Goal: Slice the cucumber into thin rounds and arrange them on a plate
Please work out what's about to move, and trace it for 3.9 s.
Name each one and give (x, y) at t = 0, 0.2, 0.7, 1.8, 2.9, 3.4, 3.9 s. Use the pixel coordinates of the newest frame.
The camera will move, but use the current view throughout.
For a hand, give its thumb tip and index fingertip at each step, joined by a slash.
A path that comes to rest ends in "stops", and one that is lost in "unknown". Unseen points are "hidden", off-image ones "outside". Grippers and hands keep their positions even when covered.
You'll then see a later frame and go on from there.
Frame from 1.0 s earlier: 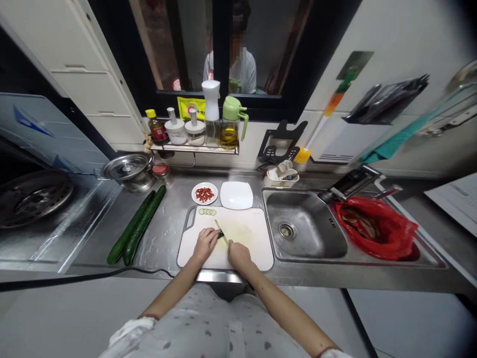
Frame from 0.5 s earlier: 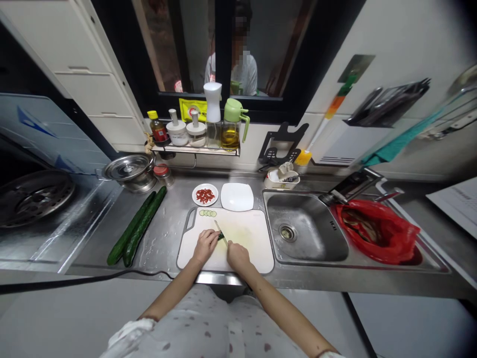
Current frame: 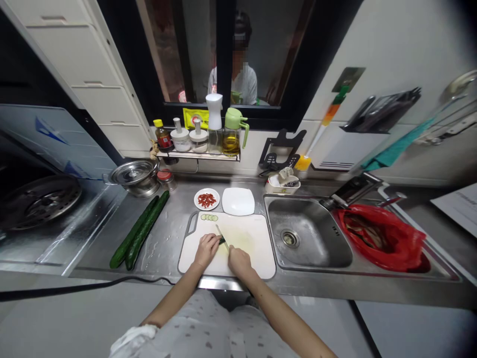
kitchen knife with black handle: (226, 244) (229, 249) (227, 244) (230, 251) (228, 247) (235, 248) (241, 246)
thin cucumber slice: hidden hidden hidden hidden hidden (221, 236) (210, 226)
left hand: (218, 241)/(222, 236) (218, 241)/(222, 236) (218, 241)/(223, 236) (218, 241)/(222, 237) (218, 241)/(222, 236) (217, 239)/(220, 233) (212, 226)/(213, 224)
right hand: (234, 255)/(230, 252) (237, 260)/(233, 258) (236, 256)/(231, 253) (239, 264)/(235, 261) (235, 256)/(233, 254) (245, 259)/(242, 257) (252, 250)/(246, 242)

